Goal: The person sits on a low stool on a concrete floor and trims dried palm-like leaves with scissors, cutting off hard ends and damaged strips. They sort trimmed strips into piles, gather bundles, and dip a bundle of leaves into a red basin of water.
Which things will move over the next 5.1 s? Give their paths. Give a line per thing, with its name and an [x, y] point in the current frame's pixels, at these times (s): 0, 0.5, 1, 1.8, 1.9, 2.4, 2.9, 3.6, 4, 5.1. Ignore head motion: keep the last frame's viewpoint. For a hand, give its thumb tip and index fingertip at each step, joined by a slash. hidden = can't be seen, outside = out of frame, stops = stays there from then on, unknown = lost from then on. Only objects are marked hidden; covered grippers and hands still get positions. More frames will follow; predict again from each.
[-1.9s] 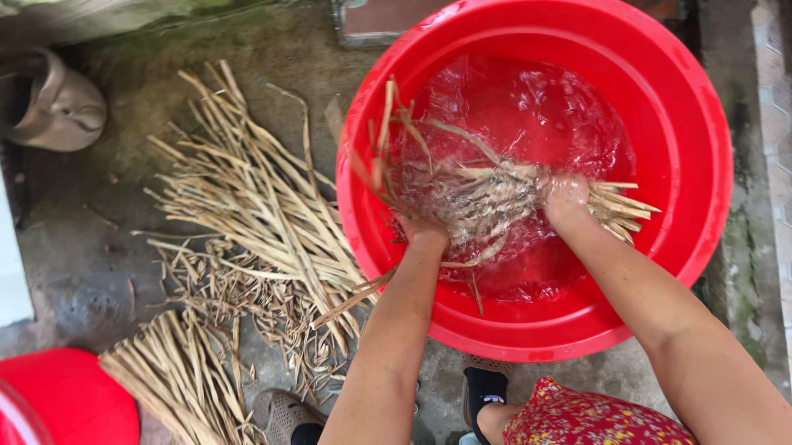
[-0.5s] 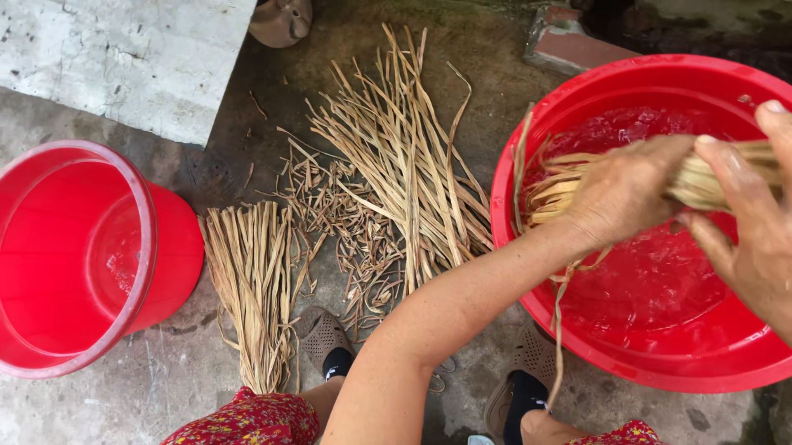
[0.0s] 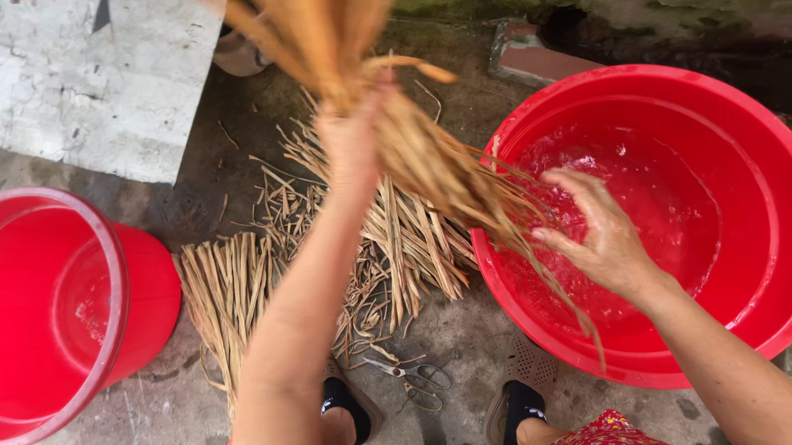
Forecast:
first loose bundle of dried leaves: [375, 111] [80, 161] [157, 140] [252, 185] stops
second loose bundle of long pale leaves: [398, 220] [398, 220] [398, 220] [398, 220] [398, 220] [398, 220] [386, 192] [375, 192] [381, 193] [573, 171]
left hand: [383, 87]/[367, 81] [31, 91]/[7, 70] [153, 139]/[124, 121] [303, 199]/[254, 165] [325, 208]/[299, 194] [416, 253]/[395, 267] [421, 251]/[406, 261] [432, 255]/[422, 248] [449, 252]/[441, 239] [548, 294]/[547, 271]
right hand: [536, 234]/[548, 175] [546, 236]/[542, 208] [538, 248]/[531, 226] [534, 257]/[525, 238] [533, 254]/[525, 236] [468, 234]/[464, 205] [428, 187]/[460, 162] [391, 254]/[427, 207] [401, 246]/[418, 201] [566, 239]/[599, 207]

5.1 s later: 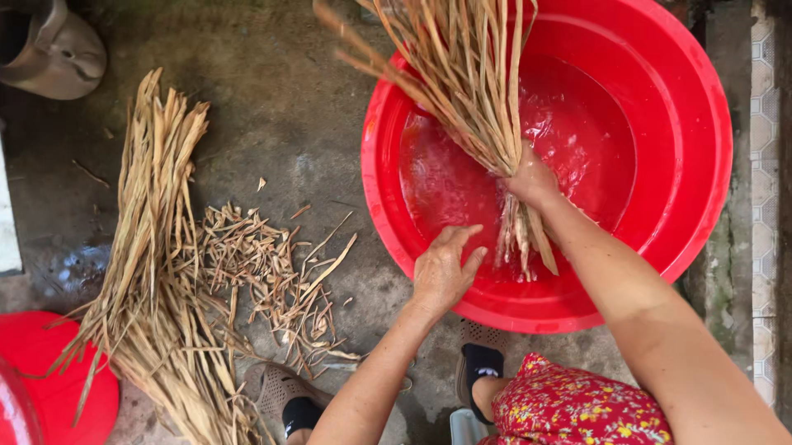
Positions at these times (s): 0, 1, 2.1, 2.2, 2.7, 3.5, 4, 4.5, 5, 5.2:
second loose bundle of long pale leaves: [480, 111] [539, 241] [580, 120] [536, 131] [361, 175] [177, 221] stops
thin bent pale leaf strip: hidden hidden hidden hidden [488, 125] [488, 125] [488, 125] [461, 94] [192, 189] [90, 274]
left hand: [481, 252]/[476, 228] [478, 216]/[464, 170] [245, 319]/[249, 297] [178, 323]/[177, 304] [254, 343]/[245, 325] [292, 374]/[286, 355] [311, 377]/[304, 360] [318, 361]/[313, 349] [270, 415]/[255, 410] [279, 422]/[241, 433]
right hand: [495, 180]/[519, 138] [574, 240]/[566, 236] [660, 134]/[647, 118] unknown

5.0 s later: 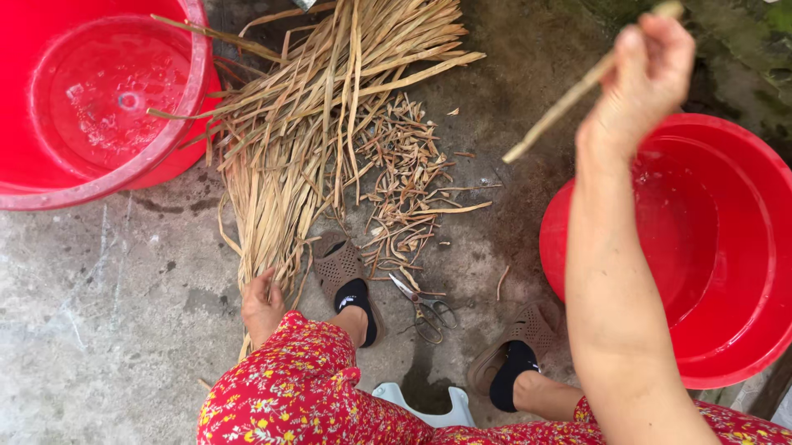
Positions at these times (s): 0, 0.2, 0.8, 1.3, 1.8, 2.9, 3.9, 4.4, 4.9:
tapered bundle of tan leaves with trimmed ends: [272, 229] [272, 229] [274, 246] [164, 329] [165, 291] [509, 166] [534, 167] [522, 160] [518, 160]
metal scissors: [421, 304] [421, 304] [421, 298] [415, 295] [438, 275] [574, 209] [650, 178] [722, 226] [764, 208]
thin bent pale leaf strip: [594, 78] [492, 65] hidden hidden hidden hidden hidden hidden hidden
pale leaf strip used as a binding: hidden hidden hidden hidden hidden [558, 99] [622, 98] [644, 128] [682, 157]
left hand: [279, 283]/[270, 268] [273, 296]/[238, 278] [283, 316]/[235, 287] [91, 437]/[26, 410] [15, 339]/[3, 244] [511, 180]/[472, 176] [582, 174]/[562, 154] [549, 133]/[546, 134] [550, 150]/[547, 142]
right hand: [621, 38]/[639, 31] [432, 90]/[442, 54] [433, 326]/[437, 300] [428, 315]/[434, 295] [426, 265]/[420, 253] [511, 205]/[553, 153] [547, 184]/[602, 144] [595, 220]/[588, 171] [621, 182]/[645, 153]

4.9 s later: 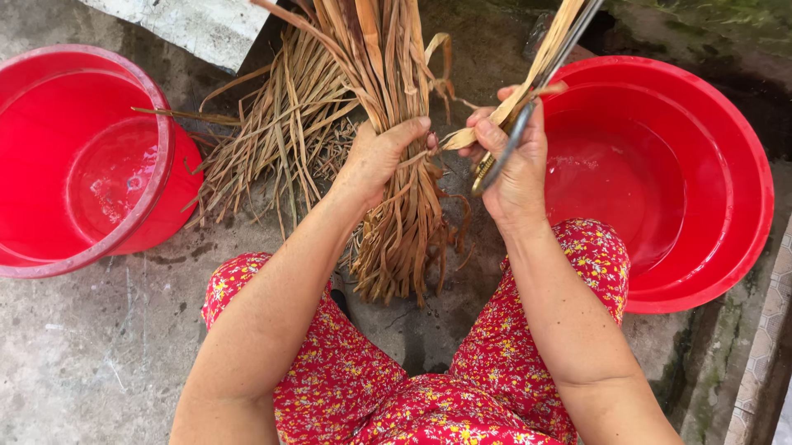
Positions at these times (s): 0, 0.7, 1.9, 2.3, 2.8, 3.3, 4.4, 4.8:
tapered bundle of tan leaves with trimmed ends: [400, 136] [405, 137] [363, 133] [360, 129] [373, 133] [378, 132] [371, 119] [366, 110]
metal scissors: [526, 105] [553, 108] [470, 168] [553, 107] [451, 134] [454, 137] [421, 131] [412, 148]
pale leaf strip used as a binding: [520, 93] [553, 79] [457, 182] [505, 163] [432, 154] [432, 152] hidden hidden
left hand: [422, 120]/[425, 116] [436, 146]/[430, 120] [384, 115]/[378, 100] [382, 116]/[371, 96] [397, 121]/[395, 104] [406, 122]/[402, 104] [409, 136]/[410, 125] [400, 114]/[397, 104]
right hand: [478, 128]/[497, 99] [494, 114]/[509, 95] [453, 176]/[449, 157] [499, 133]/[503, 108] [424, 167]/[436, 141] [428, 163]/[441, 138] [425, 170]/[433, 128] [425, 185]/[433, 145]

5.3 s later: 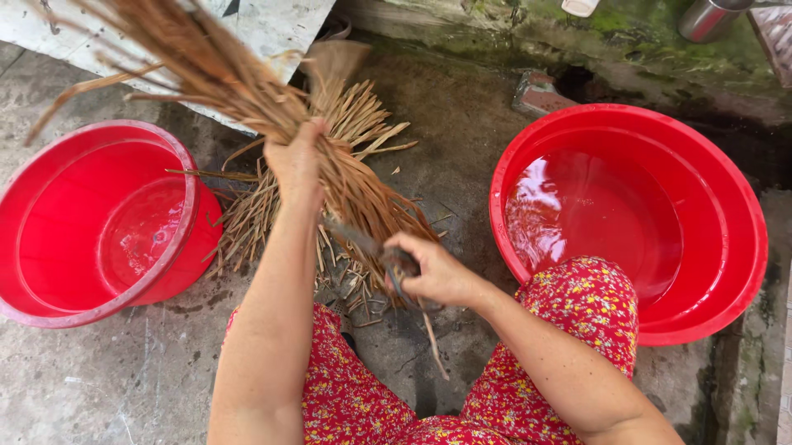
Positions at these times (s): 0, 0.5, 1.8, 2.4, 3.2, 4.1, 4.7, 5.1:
tapered bundle of tan leaves with trimmed ends: [291, 130] [183, 141] [298, 269] stops
metal scissors: [381, 253] [437, 281] [463, 251] [475, 265] [500, 162] [514, 170] [519, 186] [472, 197]
long straight tan leaf strip: hidden hidden hidden hidden [397, 159] [406, 225] [416, 219] [452, 222]
left hand: [317, 123]/[305, 117] [193, 112]/[182, 111] [245, 316]/[243, 312] [337, 287]/[332, 278] [315, 256]/[314, 243] [395, 197]/[398, 182] [402, 294]/[395, 284] [456, 275]/[456, 272]
right hand: [395, 280]/[386, 257] [461, 296]/[441, 274] [476, 279]/[468, 238] [487, 293]/[483, 254] [473, 193]/[485, 153] [489, 181]/[494, 165] [495, 205]/[502, 189] [449, 219]/[467, 201]

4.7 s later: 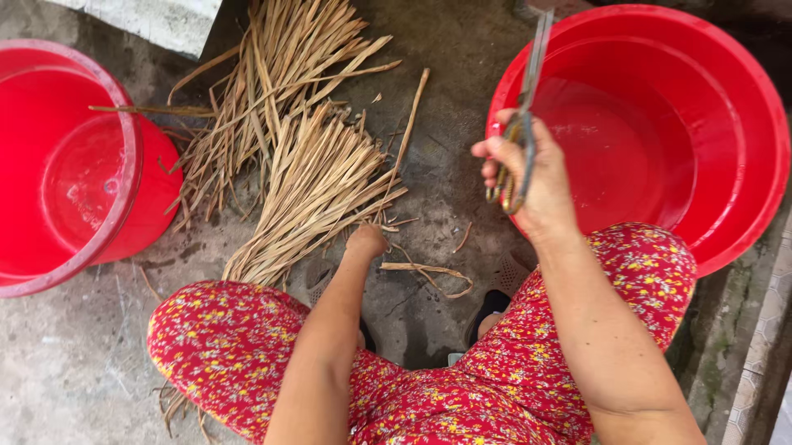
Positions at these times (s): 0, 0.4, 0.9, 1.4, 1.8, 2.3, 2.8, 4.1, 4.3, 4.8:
metal scissors: [522, 117] [465, 130] [461, 160] [419, 233] [443, 174] [429, 157] [426, 158] [437, 243] [418, 280] [453, 180]
long straight tan leaf strip: [402, 155] [443, 161] [437, 157] [334, 153] [344, 174] [407, 210] [416, 213] [324, 177] [308, 63] [382, 156]
left hand: [390, 236]/[381, 226] [447, 222]/[447, 219] [366, 155]/[373, 155] [259, 94]/[265, 69] [294, 115]/[295, 88] [392, 153]/[402, 150] [403, 154]/[410, 156] [248, 90]/[242, 70] [239, 86]/[244, 70] [397, 171]/[396, 196]
right hand: [494, 142]/[502, 121] [439, 157]/[459, 134] [440, 187]/[438, 156] [415, 252]/[407, 233] [436, 211]/[438, 162] [413, 208]/[436, 142] [411, 203]/[430, 153] [445, 272]/[426, 248] [443, 304]/[422, 286] [427, 223]/[421, 188]

